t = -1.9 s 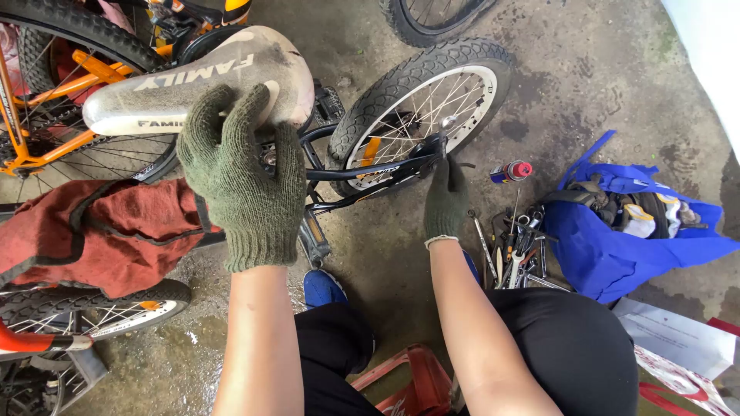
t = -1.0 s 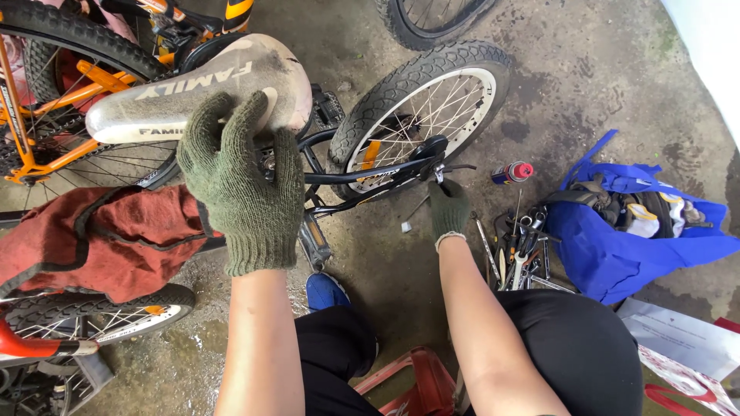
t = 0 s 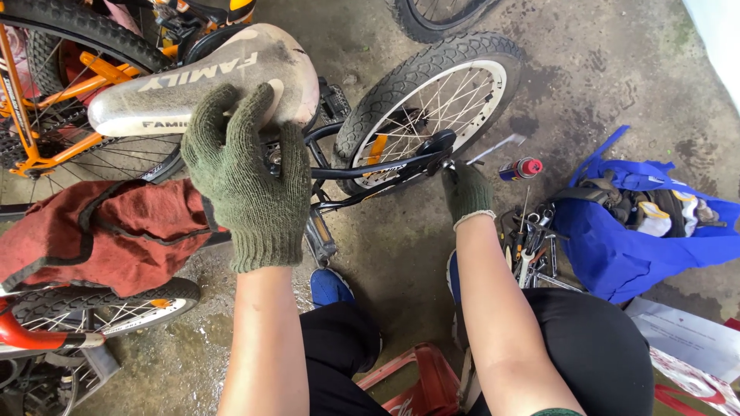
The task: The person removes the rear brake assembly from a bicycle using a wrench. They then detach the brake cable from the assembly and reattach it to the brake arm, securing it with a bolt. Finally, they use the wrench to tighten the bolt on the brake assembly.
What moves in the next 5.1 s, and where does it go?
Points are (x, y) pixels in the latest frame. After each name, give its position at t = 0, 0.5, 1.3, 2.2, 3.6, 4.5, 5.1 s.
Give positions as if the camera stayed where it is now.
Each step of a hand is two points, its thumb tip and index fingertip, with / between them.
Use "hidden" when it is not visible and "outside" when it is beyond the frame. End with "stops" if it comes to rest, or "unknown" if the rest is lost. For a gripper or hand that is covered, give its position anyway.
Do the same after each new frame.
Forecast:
silver offset ring wrench: (486, 153) (482, 125) (398, 195) (482, 158) (419, 198) (433, 214) (443, 216)
right hand: (449, 175)/(454, 167) (456, 166)/(462, 151) (439, 173)/(432, 173) (466, 165)/(480, 163) (437, 175)/(437, 173) (456, 157)/(452, 168) (441, 163)/(453, 163)

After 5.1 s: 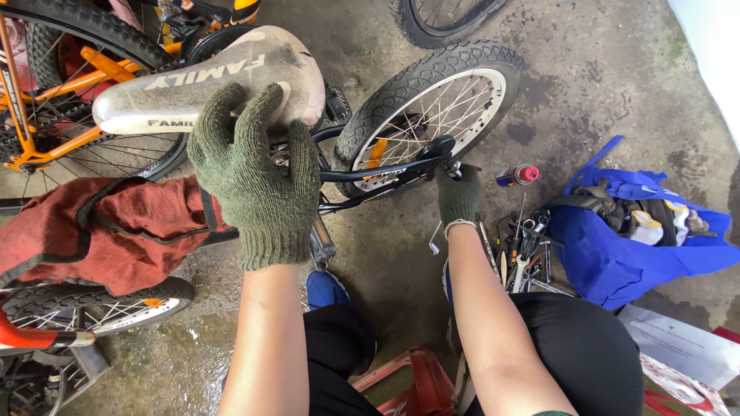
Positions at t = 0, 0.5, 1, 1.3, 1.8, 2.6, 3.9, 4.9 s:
silver offset ring wrench: (441, 222) (439, 227) (440, 229) (446, 210) (429, 220) (416, 209) (502, 148) (408, 186)
right hand: (440, 169)/(452, 170) (443, 168)/(447, 174) (444, 166)/(447, 175) (442, 172)/(451, 166) (458, 181)/(455, 175) (451, 171)/(446, 172) (474, 166)/(489, 160) (391, 191)/(389, 175)

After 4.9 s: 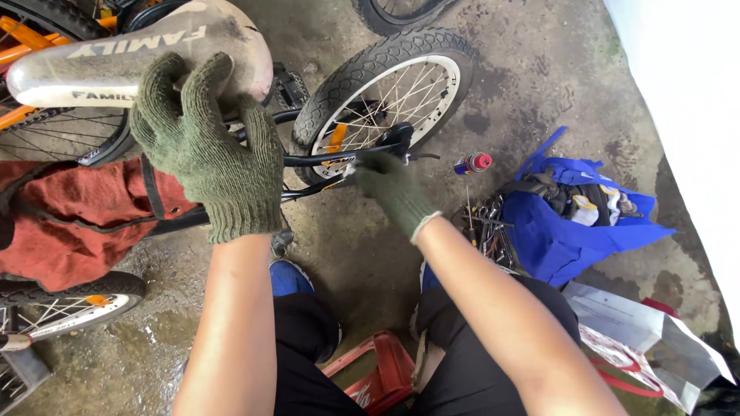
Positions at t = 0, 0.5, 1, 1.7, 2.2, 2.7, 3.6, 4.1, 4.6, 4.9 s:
silver offset ring wrench: (370, 169) (356, 184) (393, 165) (410, 145) (431, 155) (446, 116) (385, 147) (385, 165) (375, 191) (413, 160)
left hand: (254, 107)/(226, 65) (244, 105)/(222, 60) (247, 105)/(222, 59) (244, 99)/(226, 50) (244, 97)/(224, 49) (275, 90)/(260, 57) (382, 154)/(377, 144) (357, 184)/(347, 178) (338, 156)/(327, 148) (341, 169)/(333, 159)
right hand: (353, 173)/(351, 158) (368, 175)/(365, 175) (401, 153)/(396, 153) (423, 134)/(426, 138) (413, 165)/(424, 158) (428, 131)/(431, 126) (383, 159)/(378, 143) (353, 158)/(364, 166) (381, 176)/(386, 183) (406, 167)/(413, 165)

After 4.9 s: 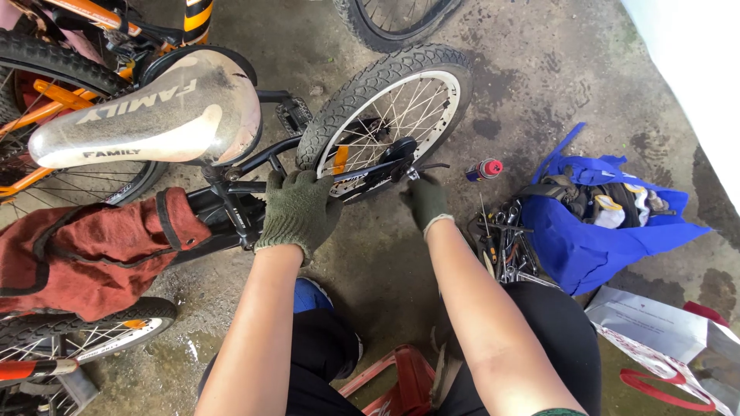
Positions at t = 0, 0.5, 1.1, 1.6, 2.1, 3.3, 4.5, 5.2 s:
silver offset ring wrench: (414, 177) (459, 132) (377, 183) (379, 210) (414, 174) (375, 181) (462, 134) (371, 207)
left hand: (336, 196)/(328, 186) (341, 204)/(332, 185) (330, 194)/(328, 179) (325, 192)/(332, 179) (325, 195)/(332, 181) (320, 192)/(328, 180) (332, 188)/(333, 176) (320, 184)/(328, 170)
right hand: (407, 185)/(415, 181) (432, 156)/(445, 153) (399, 185)/(397, 170) (390, 180)/(396, 184) (412, 178)/(421, 171) (406, 172)/(399, 174) (436, 162)/(442, 155) (389, 182)/(394, 186)

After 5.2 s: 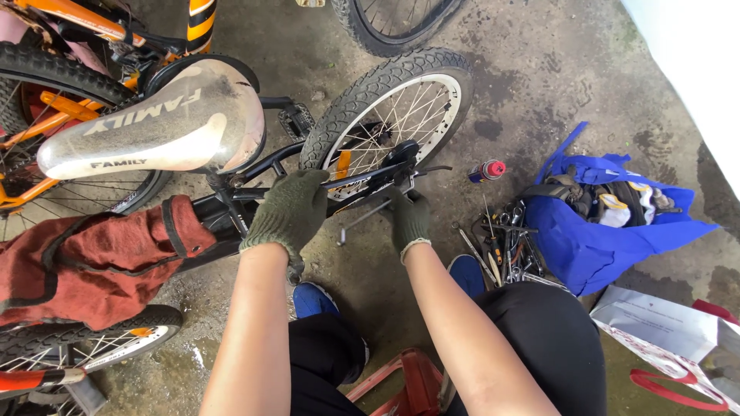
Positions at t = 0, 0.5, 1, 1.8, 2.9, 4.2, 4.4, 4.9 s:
silver offset ring wrench: (372, 211) (435, 177) (462, 145) (376, 218) (439, 175) (357, 224) (357, 249) (357, 249)
left hand: (321, 190)/(328, 176) (326, 197)/(334, 181) (329, 196)/(337, 180) (314, 187)/(318, 174) (328, 197)/(334, 183) (354, 181)/(340, 173) (353, 193)/(355, 182) (361, 199)/(363, 187)
right hand: (390, 186)/(396, 189) (419, 183)/(425, 173) (435, 167)/(450, 162) (394, 191)/(404, 193) (425, 182)/(428, 191) (372, 163)/(379, 157) (373, 169)/(381, 158) (409, 228)/(411, 233)

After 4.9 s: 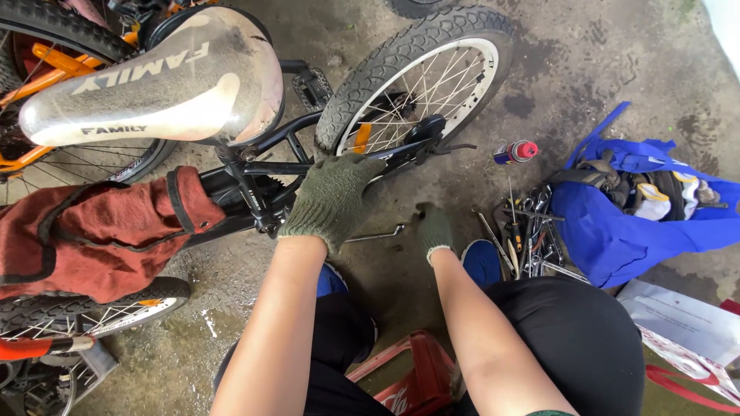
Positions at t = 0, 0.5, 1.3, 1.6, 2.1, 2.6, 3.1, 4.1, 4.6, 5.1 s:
right hand: (422, 212)/(423, 218) (427, 151)/(437, 150) (430, 151)/(439, 152) (424, 149)/(436, 148) (428, 151)/(435, 151) (431, 158)/(441, 154) (425, 159)/(439, 151) (413, 216)/(417, 224) (423, 182)/(430, 177) (432, 164)/(438, 159)

